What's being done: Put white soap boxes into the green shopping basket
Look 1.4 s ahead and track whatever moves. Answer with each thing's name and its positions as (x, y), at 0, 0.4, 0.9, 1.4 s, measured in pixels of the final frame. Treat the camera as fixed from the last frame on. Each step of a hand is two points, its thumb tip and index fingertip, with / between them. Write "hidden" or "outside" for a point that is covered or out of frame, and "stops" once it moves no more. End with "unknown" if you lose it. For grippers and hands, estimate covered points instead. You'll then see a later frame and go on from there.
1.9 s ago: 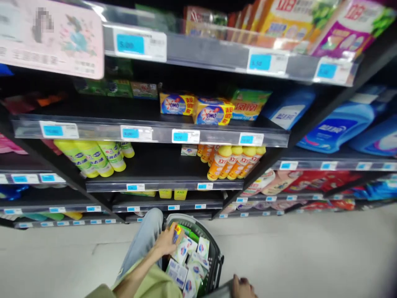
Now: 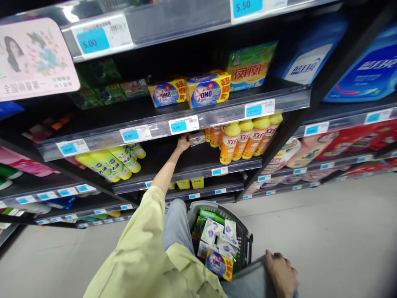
white soap box: (198, 152) (199, 162) (158, 188) (189, 211)

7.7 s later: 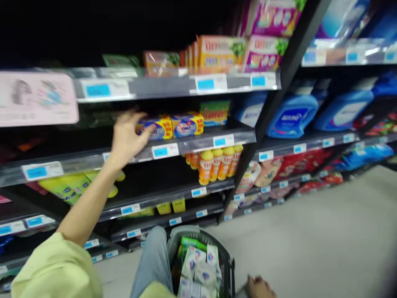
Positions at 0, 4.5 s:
blue and yellow OMO soap pack: (155, 129) (167, 128)
green soap pack: (194, 243) (152, 221)
left hand: (154, 127)/(148, 118) (171, 215)/(172, 225)

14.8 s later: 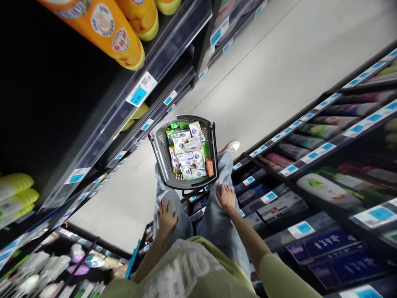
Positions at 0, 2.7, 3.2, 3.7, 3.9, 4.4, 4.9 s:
orange soap pack: (210, 167) hidden hidden (160, 297) outside outside outside

